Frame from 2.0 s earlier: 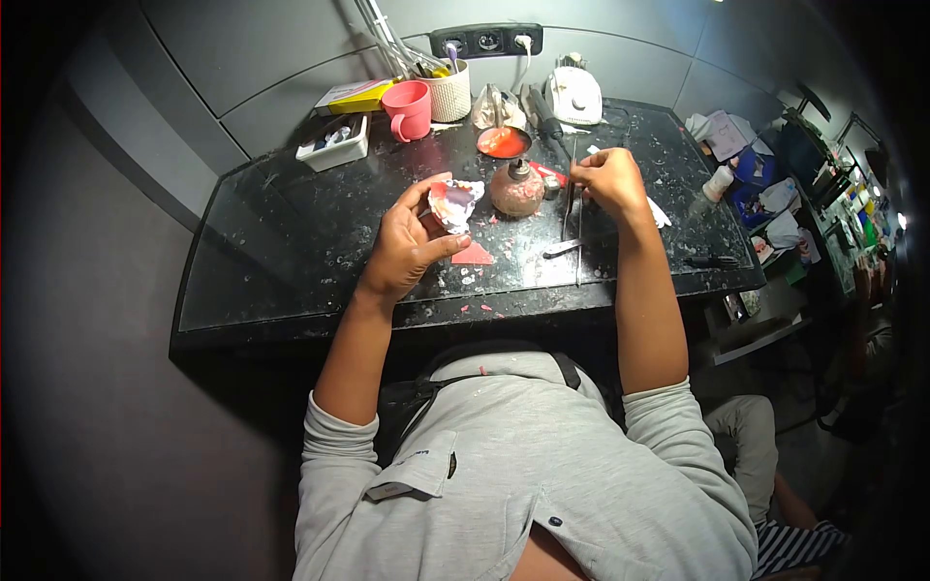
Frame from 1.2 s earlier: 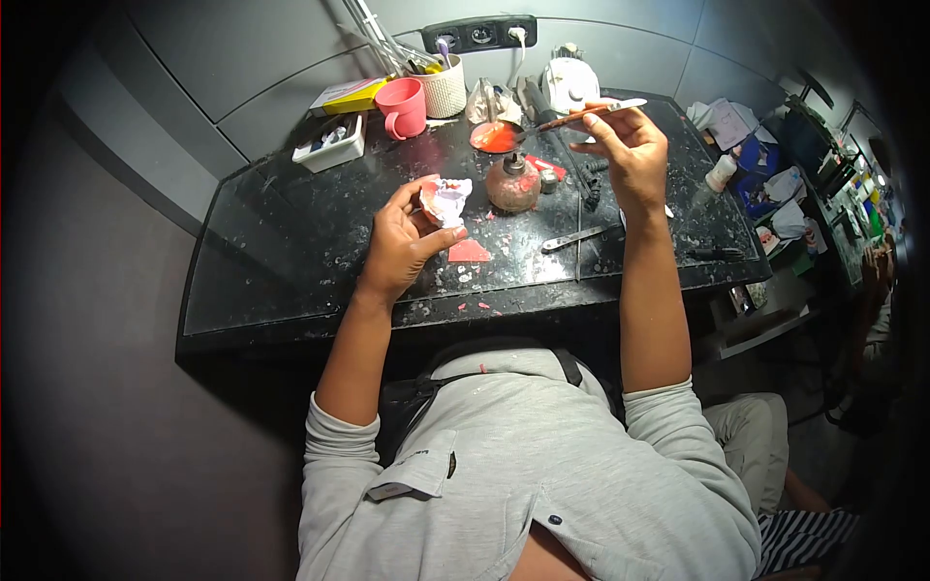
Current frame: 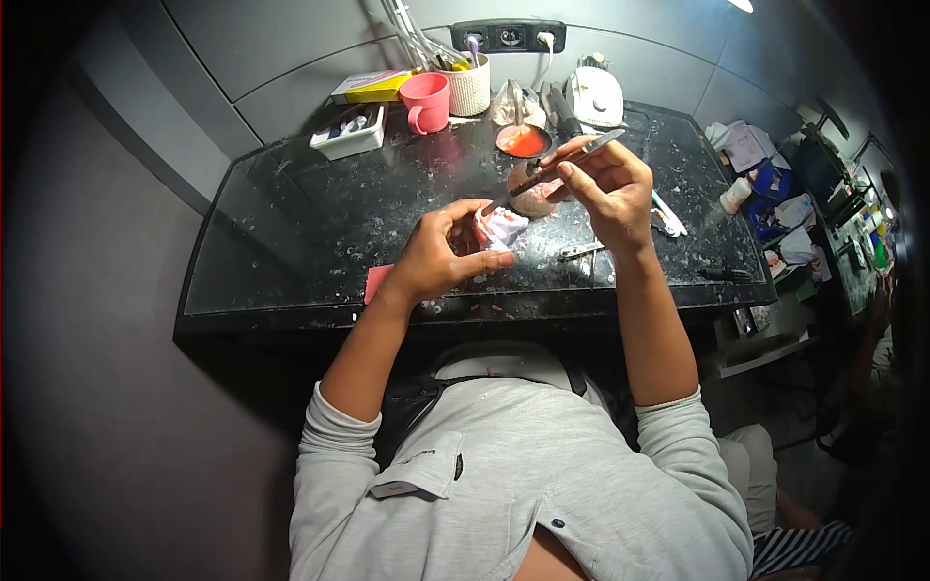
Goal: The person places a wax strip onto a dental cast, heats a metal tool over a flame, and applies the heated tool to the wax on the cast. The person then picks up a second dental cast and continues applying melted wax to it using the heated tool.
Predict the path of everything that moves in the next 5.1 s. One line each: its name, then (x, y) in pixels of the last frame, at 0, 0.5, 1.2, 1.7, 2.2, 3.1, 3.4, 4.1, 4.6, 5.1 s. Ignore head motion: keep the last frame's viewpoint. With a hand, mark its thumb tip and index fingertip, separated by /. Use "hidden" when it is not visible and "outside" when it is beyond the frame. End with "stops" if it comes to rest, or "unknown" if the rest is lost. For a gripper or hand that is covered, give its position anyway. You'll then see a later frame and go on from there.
white dental cast with pink wax: (500, 227) (500, 226) (498, 222) (486, 209) (468, 202) (462, 185) (452, 198) (458, 202) (470, 207) (472, 207)
wooden-handled wax knife: (552, 170) (549, 172) (546, 176) (605, 141) (609, 141) (607, 136) (626, 140) (613, 140) (572, 162) (558, 169)
left hand: (509, 259)/(499, 212) (510, 256)/(500, 207) (502, 257)/(495, 203) (497, 245)/(484, 184) (489, 235)/(466, 173) (434, 183)/(453, 157) (469, 202)/(457, 160) (427, 179)/(460, 172) (459, 206)/(463, 182) (455, 203)/(464, 182)
right hand: (561, 162)/(556, 146) (554, 167)/(549, 148) (553, 172)/(549, 153) (610, 133)/(613, 127) (614, 132)/(615, 126) (614, 133)/(614, 123) (629, 133)/(629, 128) (620, 134)/(619, 129) (579, 156)/(578, 139) (550, 176)/(546, 158)

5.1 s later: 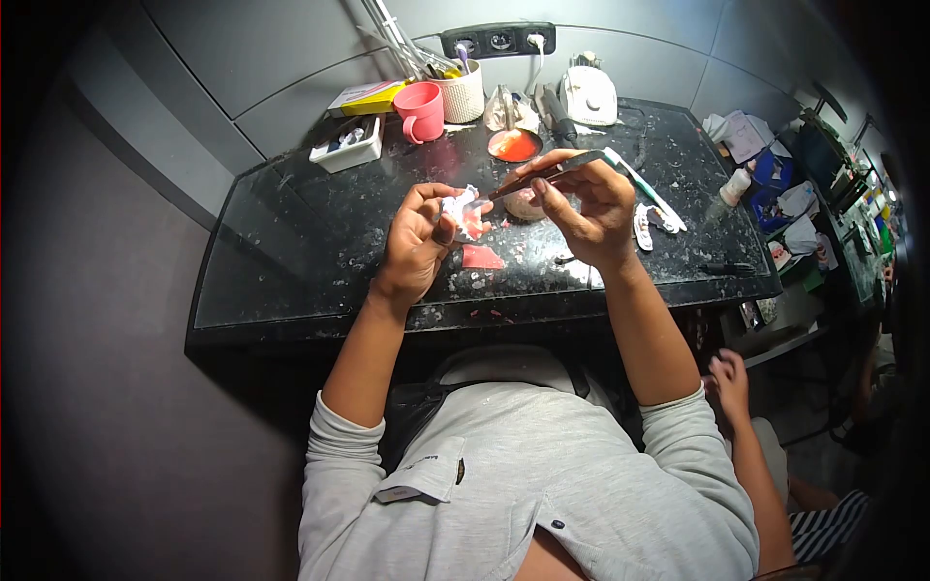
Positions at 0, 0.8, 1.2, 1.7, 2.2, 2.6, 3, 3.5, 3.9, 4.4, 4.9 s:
white dental cast with pink wax: (465, 215) (467, 214) (453, 210) (452, 216) (463, 222) (461, 222) (460, 222) (460, 220) (450, 204) (440, 209) (444, 211)
wooden-handled wax knife: (538, 174) (524, 185) (571, 163) (566, 183) (572, 208) stops
flat metal carving scalpel: (567, 260) (567, 260) (567, 260) (567, 260) (567, 260) (567, 260) (567, 260) (567, 260) (567, 260) (585, 249) (688, 165)
left hand: (447, 212)/(456, 190) (460, 215)/(460, 191) (423, 188)/(454, 184) (432, 194)/(455, 190) (442, 201)/(476, 195) (442, 202)/(475, 196) (442, 203)/(474, 197) (443, 202)/(476, 197) (420, 189)/(453, 177) (438, 208)/(442, 172) (423, 203)/(445, 166)
right hand: (538, 181)/(533, 162) (528, 188)/(526, 173) (572, 148)/(575, 149) (569, 162)/(583, 165) (480, 255)/(474, 229) (483, 252)/(475, 234) (485, 252)/(473, 235) (485, 252)/(470, 233) (538, 210)/(535, 189) (630, 239)/(628, 238) (678, 195)/(670, 191)

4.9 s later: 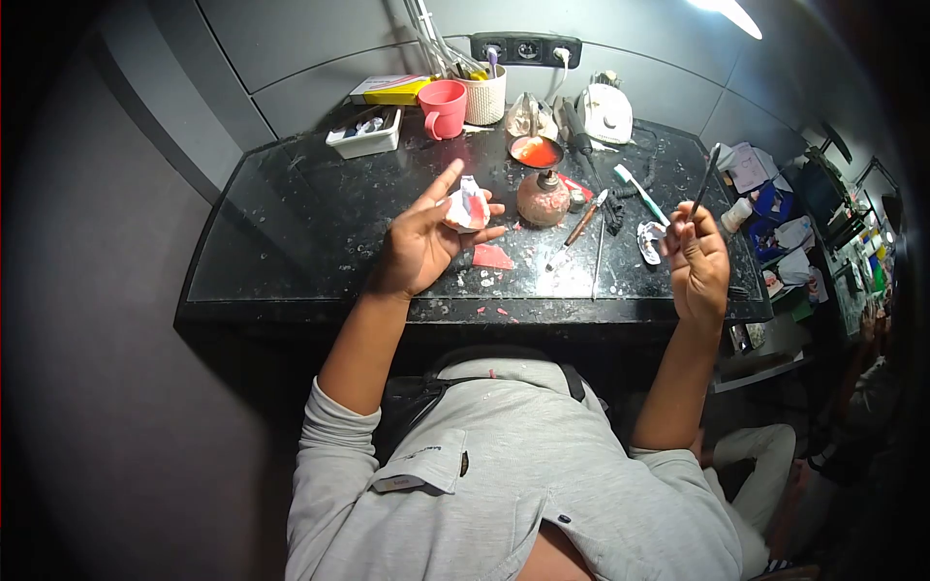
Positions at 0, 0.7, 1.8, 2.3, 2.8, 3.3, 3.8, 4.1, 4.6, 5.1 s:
white dental cast with pink wax: (465, 206) (466, 247) (474, 252) (478, 252) (478, 257) (472, 255) (472, 254) (468, 251) stops
flat metal carving scalpel: (702, 189) (592, 254) (541, 274) (545, 268) (556, 266) (555, 268) (555, 271) (556, 272) (530, 292) (571, 286)
left hand: (448, 196)/(469, 163) (468, 241)/(472, 216) (471, 247)/(476, 222) (474, 249)/(481, 226) (478, 260)/(490, 234) (481, 256)/(485, 227) (480, 254)/(483, 224) (474, 250)/(478, 222) (478, 253)/(477, 224) (471, 247)/(466, 223)
right hand: (687, 216)/(680, 211) (558, 254)/(550, 242) (500, 265)/(501, 254) (507, 263)/(506, 255) (517, 271)/(514, 265) (517, 272)/(509, 267) (519, 273)/(509, 268) (520, 272)/(509, 265) (503, 278)/(491, 261) (536, 263)/(531, 252)

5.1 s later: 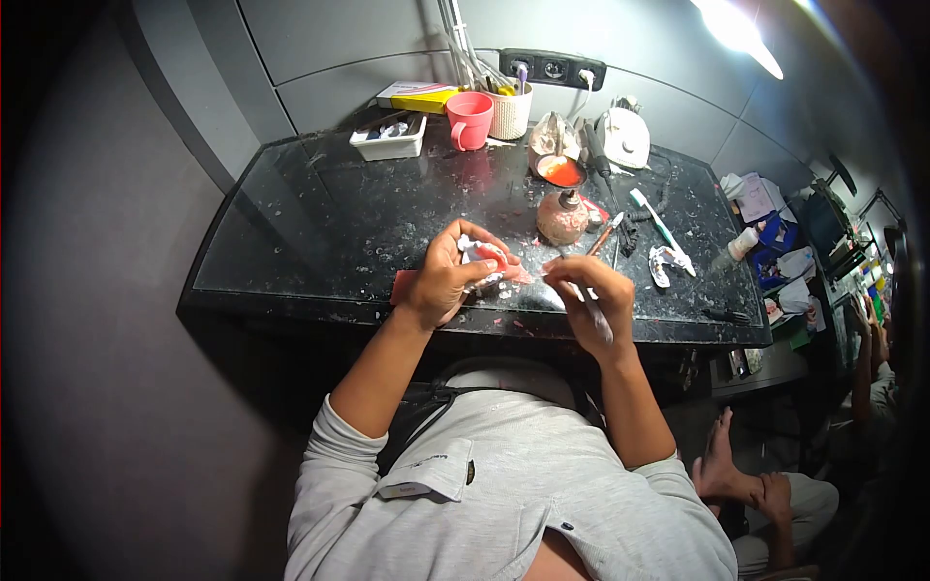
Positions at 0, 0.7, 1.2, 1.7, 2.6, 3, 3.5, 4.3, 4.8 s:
white dental cast with pink wax: (485, 261) (481, 280) (480, 286) (477, 287) (475, 284) (477, 286) (472, 288) (477, 291) (476, 299)
flat metal carving scalpel: (590, 304) (553, 328) (542, 337) (541, 337) (542, 333) (567, 308) (564, 302) (547, 343) (542, 343)
left hand: (494, 259)/(490, 235) (490, 265)/(475, 252) (484, 272)/(475, 254) (484, 267)/(472, 252) (481, 268)/(469, 250) (484, 272)/(485, 255) (452, 270)/(475, 248) (475, 275)/(487, 251) (479, 288)/(497, 259)
right hand: (555, 279)/(553, 268) (522, 296)/(520, 272) (513, 303)/(509, 277) (519, 305)/(510, 280) (519, 300)/(513, 278) (533, 282)/(529, 272) (531, 292)/(524, 280) (513, 310)/(508, 289) (500, 310)/(494, 291)

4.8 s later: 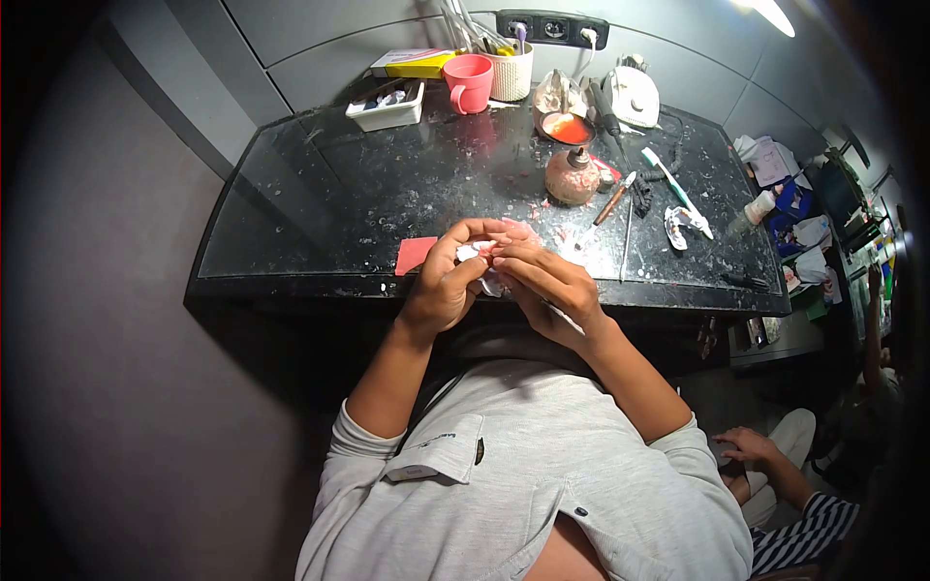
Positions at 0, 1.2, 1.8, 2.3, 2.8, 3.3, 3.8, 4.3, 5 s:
flat metal carving scalpel: (555, 309) (562, 304) (564, 302) (563, 305) (564, 307) (566, 309) (571, 304) (570, 301) (592, 271)
right hand: (510, 275)/(502, 255) (524, 279)/(508, 258) (524, 278)/(510, 259) (525, 278)/(514, 259) (529, 281)/(518, 259) (531, 279)/(519, 257) (530, 273)/(522, 256) (527, 272)/(519, 258) (553, 240)/(550, 227)

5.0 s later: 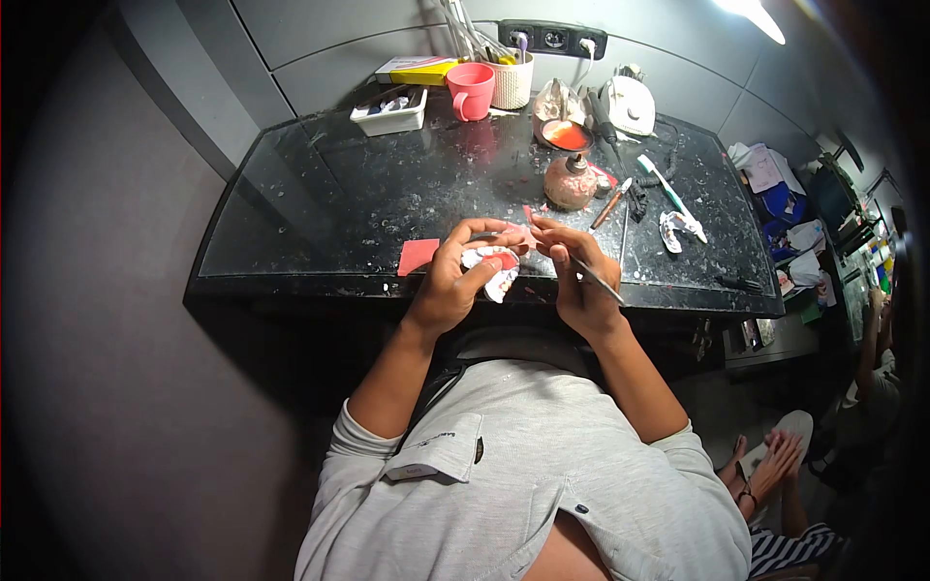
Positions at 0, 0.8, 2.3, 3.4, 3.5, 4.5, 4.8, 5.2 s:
white dental cast with pink wax: (494, 270) (486, 268) (488, 260) (499, 254) (499, 253) (487, 254) (488, 250) (494, 246)
flat metal carving scalpel: (590, 272) (569, 293) (595, 272) (578, 287) (579, 286) (578, 279) (563, 287) (587, 267)
left hand: (497, 254)/(506, 225) (496, 250)/(503, 232) (444, 213)/(495, 229) (476, 225)/(517, 252) (474, 223)/(516, 253) (461, 207)/(516, 248) (455, 209)/(511, 232) (476, 246)/(493, 205)
right hand: (552, 241)/(549, 229) (528, 271)/(521, 255) (555, 243)/(550, 232) (527, 271)/(526, 261) (527, 271)/(528, 261) (529, 264)/(532, 255) (518, 266)/(518, 253) (541, 250)/(540, 237)

